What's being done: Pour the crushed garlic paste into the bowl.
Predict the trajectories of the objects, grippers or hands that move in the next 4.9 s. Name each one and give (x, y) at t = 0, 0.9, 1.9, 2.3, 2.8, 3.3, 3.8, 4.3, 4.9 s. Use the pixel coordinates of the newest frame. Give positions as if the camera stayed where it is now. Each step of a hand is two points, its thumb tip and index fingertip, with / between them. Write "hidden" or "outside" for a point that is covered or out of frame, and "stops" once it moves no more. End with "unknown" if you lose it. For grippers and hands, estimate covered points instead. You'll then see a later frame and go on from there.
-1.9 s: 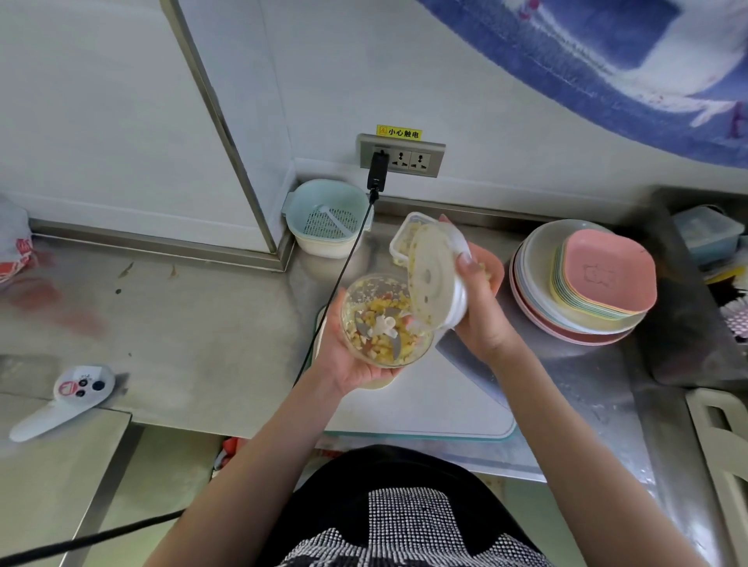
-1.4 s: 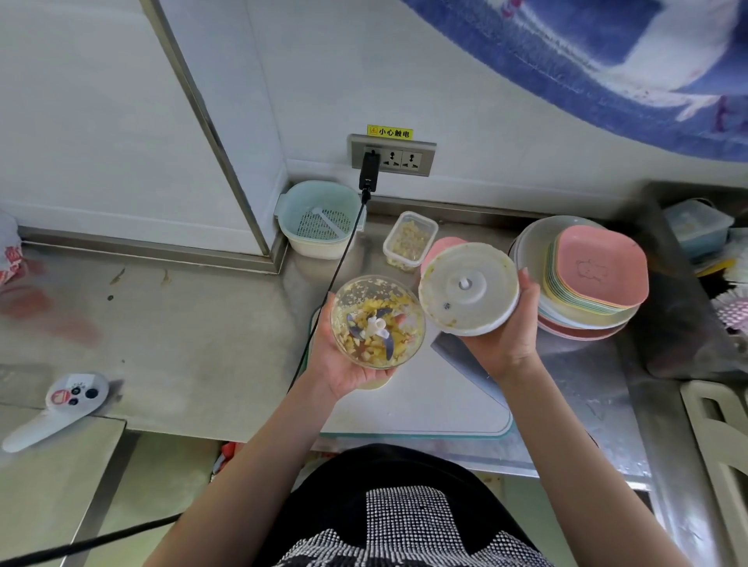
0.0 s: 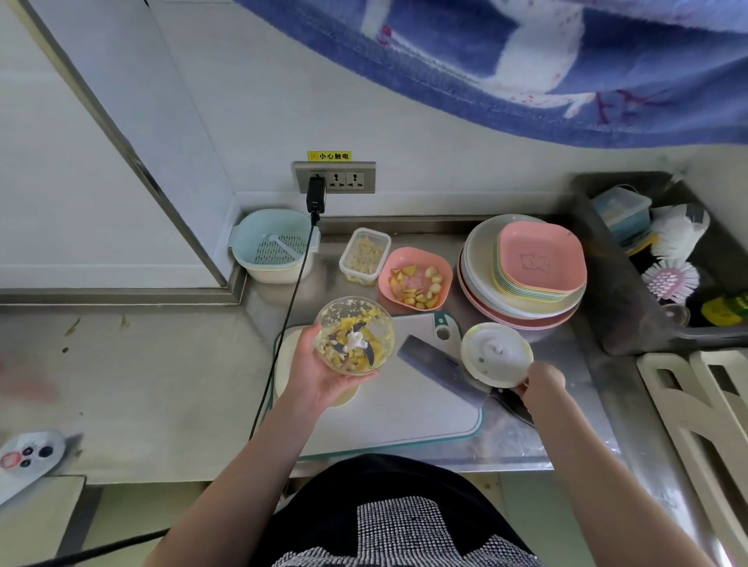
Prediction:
clear plastic chopper bowl: (353, 336) (337, 337) (335, 335) (318, 329) (297, 321) (349, 318) (370, 329) (322, 324) (225, 311)
chopper blade with white shaft: (354, 341) (341, 329) (354, 316) (377, 304) (385, 360) (393, 361) stops
left hand: (328, 322)/(355, 324) (318, 336)/(323, 339) (313, 332)/(318, 336) (298, 325)/(304, 332) (275, 312)/(290, 322) (329, 312)/(338, 323) (348, 318)/(358, 333) (295, 321)/(305, 331) (183, 310)/(205, 329)
right hand: (532, 372)/(527, 371) (359, 323)/(355, 323) (372, 311)/(369, 321) (390, 302)/(388, 300) (388, 365)/(386, 356) (429, 357)/(425, 346) (444, 355)/(441, 342) (372, 302)/(362, 297) (281, 239)/(276, 235)

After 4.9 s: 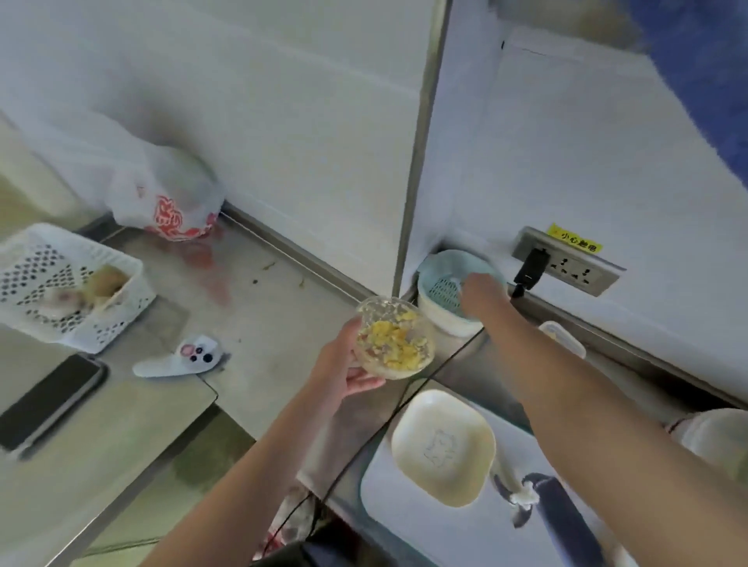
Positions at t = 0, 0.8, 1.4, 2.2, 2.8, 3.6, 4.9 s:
clear plastic chopper bowl: (393, 338) (377, 334) (435, 392) (455, 411) (456, 407) (449, 407) (453, 396)
small clear plastic spoon: hidden hidden (450, 376) (467, 398) (481, 396) (472, 400) (474, 421)
left hand: (363, 319)/(365, 342) (349, 318)/(350, 334) (415, 374)/(428, 368) (444, 378)/(456, 374) (444, 393)/(451, 364) (434, 389)/(435, 380) (435, 383)/(435, 376)
right hand: (469, 292)/(463, 283) (453, 285)/(459, 279) (466, 404)/(462, 362) (473, 411)/(471, 409) (499, 411)/(498, 412) (515, 452)/(499, 399) (484, 495)/(485, 443)

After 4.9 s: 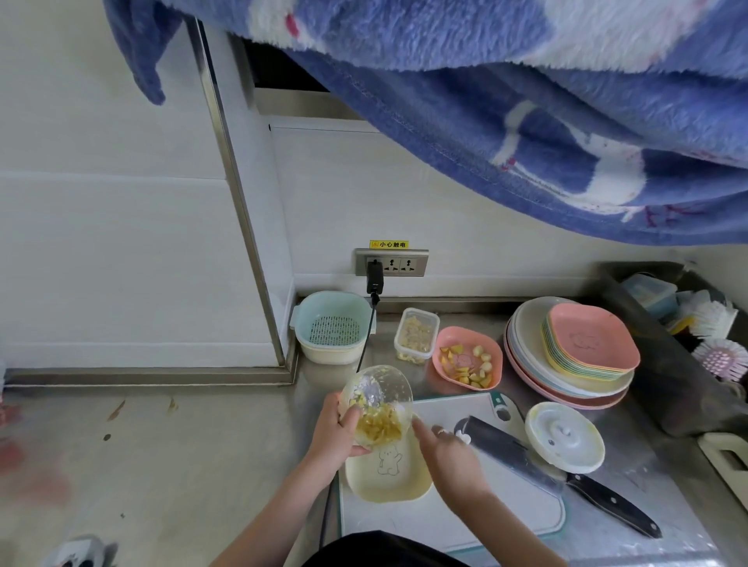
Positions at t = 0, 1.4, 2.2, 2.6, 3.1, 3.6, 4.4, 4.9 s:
small clear plastic spoon: (402, 415) hidden hidden hidden (371, 411) (389, 392) (395, 441) (384, 424)
left hand: (358, 405)/(355, 400) (347, 388)/(367, 391) (348, 379)/(367, 378) (339, 383)/(362, 383) (336, 381)/(361, 387) (370, 389)/(366, 378) (361, 415)/(355, 409) (368, 417)/(358, 398)
right hand: (440, 465)/(418, 424) (387, 394)/(377, 390) (390, 423)/(385, 422) (386, 377)/(386, 384) (387, 414)/(386, 419) (413, 387)/(404, 384) (411, 447)/(407, 443) (399, 432)/(399, 430)

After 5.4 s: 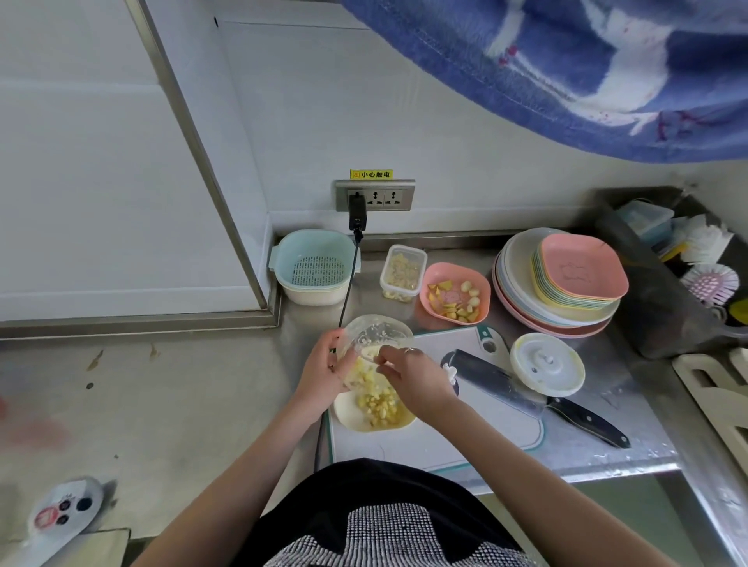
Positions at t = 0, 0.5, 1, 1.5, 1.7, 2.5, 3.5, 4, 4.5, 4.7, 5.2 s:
clear plastic chopper bowl: (375, 351) (369, 352) (363, 345) (375, 342) (367, 342) (371, 347) (375, 341) (373, 348) (370, 348) (370, 338) (365, 331)
small clear plastic spoon: (368, 358) (391, 356) (398, 390) (366, 358) (376, 374) (396, 387) (370, 356) (391, 358) (381, 340) (381, 323) (362, 360)
left hand: (359, 346)/(347, 336) (358, 346)/(340, 332) (353, 345)/(336, 330) (356, 335)/(342, 322) (348, 337)/(333, 322) (357, 346)/(341, 324) (357, 342)/(346, 328) (366, 348)/(344, 334) (352, 337)/(349, 332) (352, 334)/(349, 324) (358, 343)/(351, 319)
right hand: (382, 362)/(382, 359) (406, 360)/(408, 358) (413, 392)/(417, 394) (377, 359)/(377, 358) (390, 379)/(389, 378) (412, 386)/(414, 388) (386, 359)/(387, 358) (407, 361)/(407, 358) (404, 355)/(401, 350) (413, 341)/(395, 325) (380, 351)/(380, 354)

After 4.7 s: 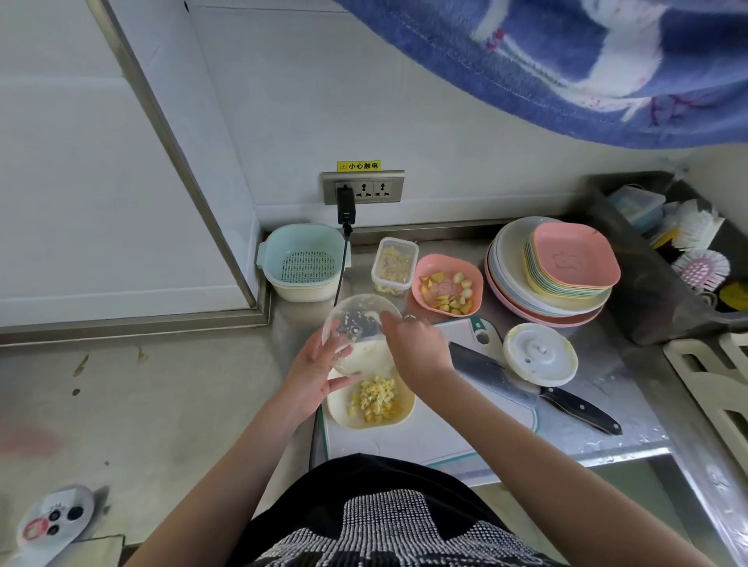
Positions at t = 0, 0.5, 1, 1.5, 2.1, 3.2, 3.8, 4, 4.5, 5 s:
clear plastic chopper bowl: (362, 334) (357, 328) (350, 324) (350, 325) (343, 326) (363, 336) (356, 329) stops
small clear plastic spoon: (373, 319) (353, 357) (345, 346) (345, 348) (356, 346) (366, 365) (377, 316) (372, 311) (386, 332) (389, 358)
left hand: (344, 332)/(340, 321) (350, 340)/(342, 316) (338, 333)/(338, 313) (344, 339)/(336, 311) (339, 338)/(332, 312) (355, 370)/(339, 334) (341, 337)/(343, 336) (343, 332)/(342, 339) (350, 331)/(328, 326) (353, 330)/(329, 321)
right hand: (406, 337)/(387, 321) (372, 348)/(373, 351) (360, 336)/(361, 338) (356, 349)/(359, 350) (370, 346)/(371, 349) (383, 365)/(380, 363) (391, 321)/(393, 321) (403, 337)/(398, 330) (406, 336)/(406, 333) (405, 359)/(407, 359)

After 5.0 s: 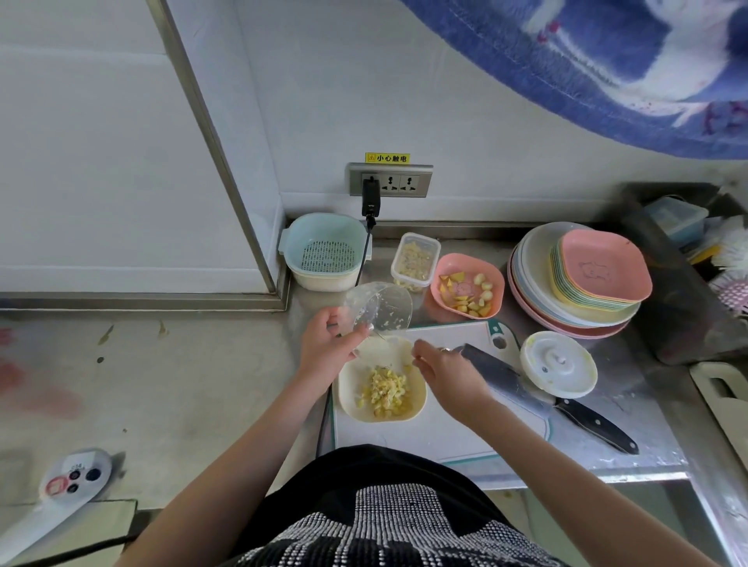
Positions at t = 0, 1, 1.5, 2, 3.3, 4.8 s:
small clear plastic spoon: (403, 354) (404, 362) (398, 338) (357, 337) (390, 371) (400, 308)
left hand: (369, 324)/(346, 312) (366, 332)/(340, 315) (355, 326)/(339, 320) (330, 312)/(354, 323) (349, 332)/(340, 316) (358, 324)/(340, 301)
right hand: (419, 357)/(421, 357) (420, 364)/(422, 362) (414, 345)/(419, 346) (371, 325)/(375, 329) (409, 358)/(409, 359) (418, 322)/(413, 317)

